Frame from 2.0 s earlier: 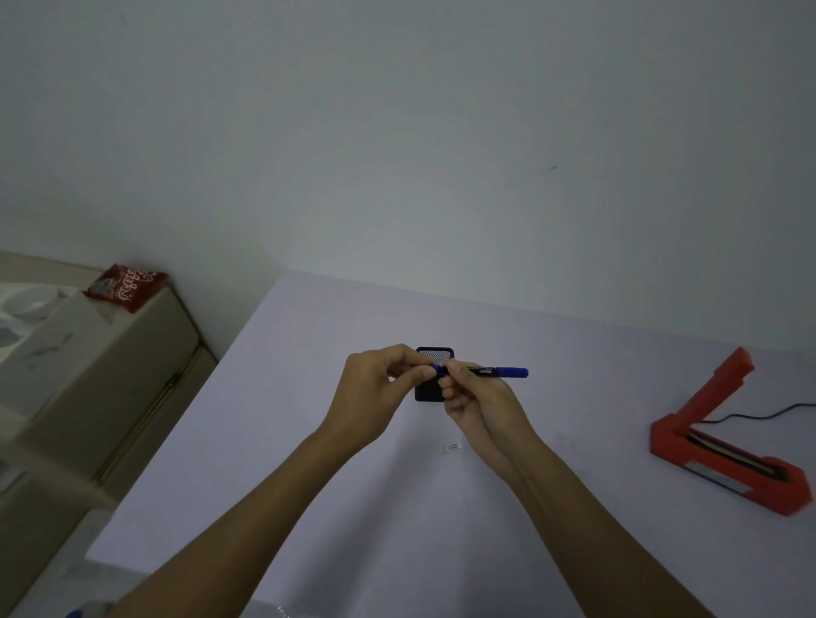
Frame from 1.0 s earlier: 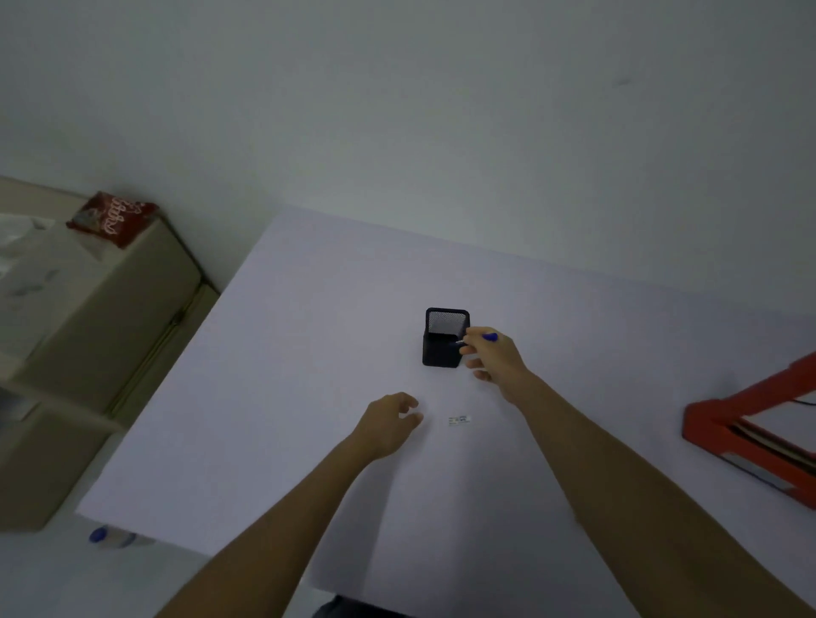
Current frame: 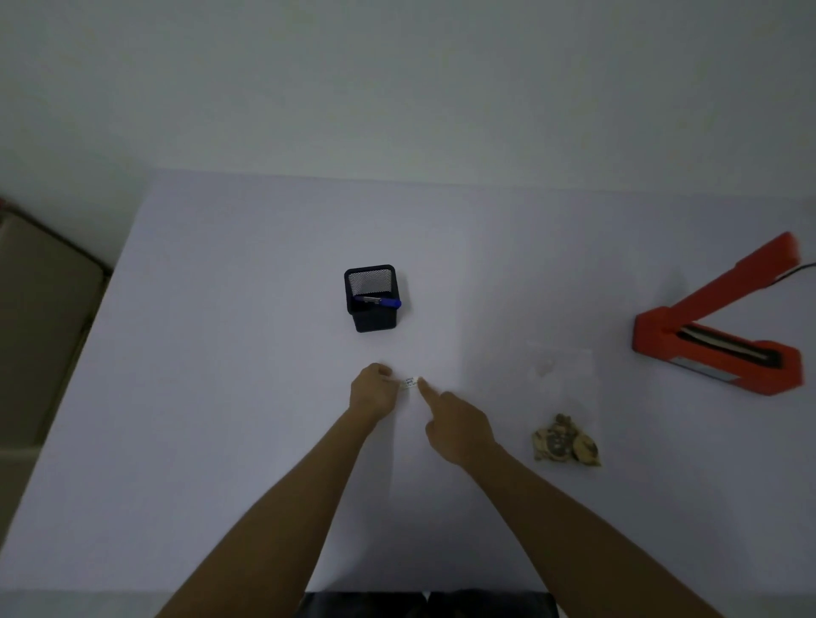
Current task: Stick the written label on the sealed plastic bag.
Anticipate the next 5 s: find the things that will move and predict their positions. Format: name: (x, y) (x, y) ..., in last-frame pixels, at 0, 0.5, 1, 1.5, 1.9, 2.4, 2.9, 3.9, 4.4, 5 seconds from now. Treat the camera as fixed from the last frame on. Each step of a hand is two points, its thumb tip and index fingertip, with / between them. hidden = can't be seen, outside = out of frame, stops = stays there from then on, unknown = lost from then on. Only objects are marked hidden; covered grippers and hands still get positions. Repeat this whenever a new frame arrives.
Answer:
small white written label: (405, 382) (410, 380) (402, 370) (389, 356) (368, 363) (355, 363) (354, 366) (450, 406) (526, 389) (590, 374)
white label backing strip: hidden hidden hidden hidden hidden hidden hidden (335, 386) (360, 405) (360, 405)
left hand: (393, 383)/(387, 372) (409, 377)/(408, 395) (396, 356)/(404, 360) (387, 357)/(392, 345) (372, 366)/(377, 344) (348, 374)/(360, 341) (351, 375)/(362, 346) (337, 399)/(332, 393) (503, 390)/(513, 383) (571, 366)/(578, 373)
right hand: (431, 416)/(422, 372) (430, 417)/(422, 374) (405, 357)/(400, 348) (391, 356)/(388, 354) (378, 360)/(372, 358) (367, 354)/(355, 349) (366, 358)/(353, 356) (473, 410)/(461, 408) (517, 393)/(507, 389) (602, 390)/(594, 367)

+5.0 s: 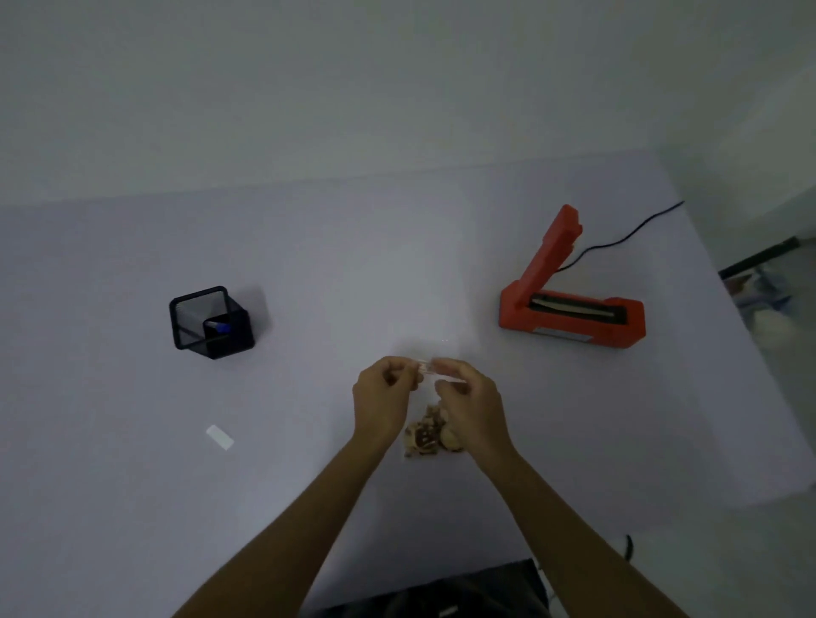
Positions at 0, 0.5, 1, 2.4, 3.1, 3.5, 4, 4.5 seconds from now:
left hand: (409, 363)/(419, 369) (412, 369)/(417, 375) (406, 368)/(408, 373) (417, 375)/(405, 374) (415, 371)/(404, 375) (410, 374)/(403, 376) (409, 375)/(404, 376) (417, 410)/(412, 397)
right hand: (441, 382)/(432, 360) (442, 370)/(444, 377) (439, 374)/(441, 380) (445, 378)/(455, 379) (445, 372)/(455, 377) (441, 375)/(457, 377) (441, 383)/(455, 379) (453, 391)/(444, 383)

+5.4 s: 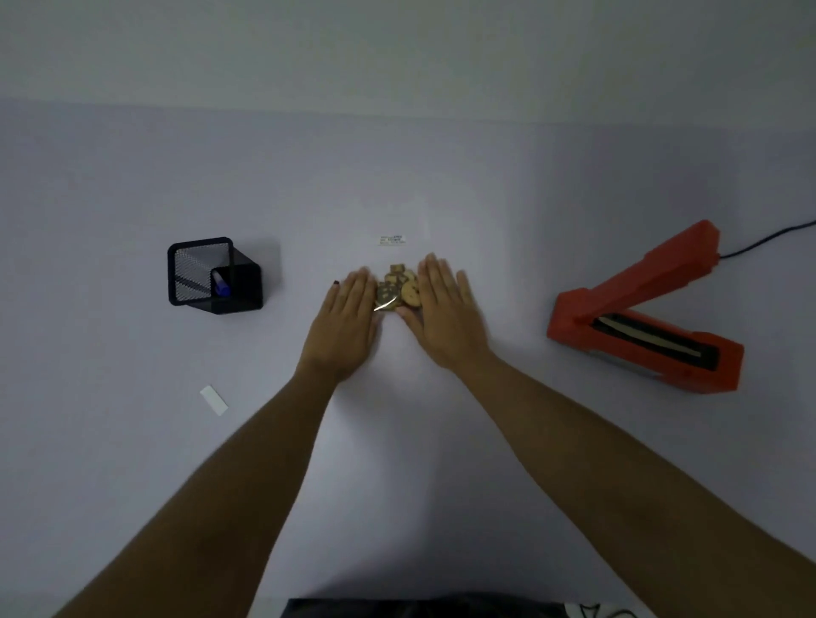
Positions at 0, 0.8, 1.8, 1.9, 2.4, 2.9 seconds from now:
red heat sealer: (645, 331) (645, 331) (636, 334) (636, 333) (635, 320) (610, 251)
left hand: (374, 316)/(365, 287) (372, 403)/(349, 351) (606, 347)/(594, 290) (615, 355)/(609, 291) (615, 372)/(634, 304) (591, 306)/(604, 234)
right hand: (401, 307)/(427, 274) (428, 427)/(458, 386) (708, 407)/(733, 375) (696, 421)/(730, 375) (704, 392)/(733, 346) (678, 307)/(722, 246)

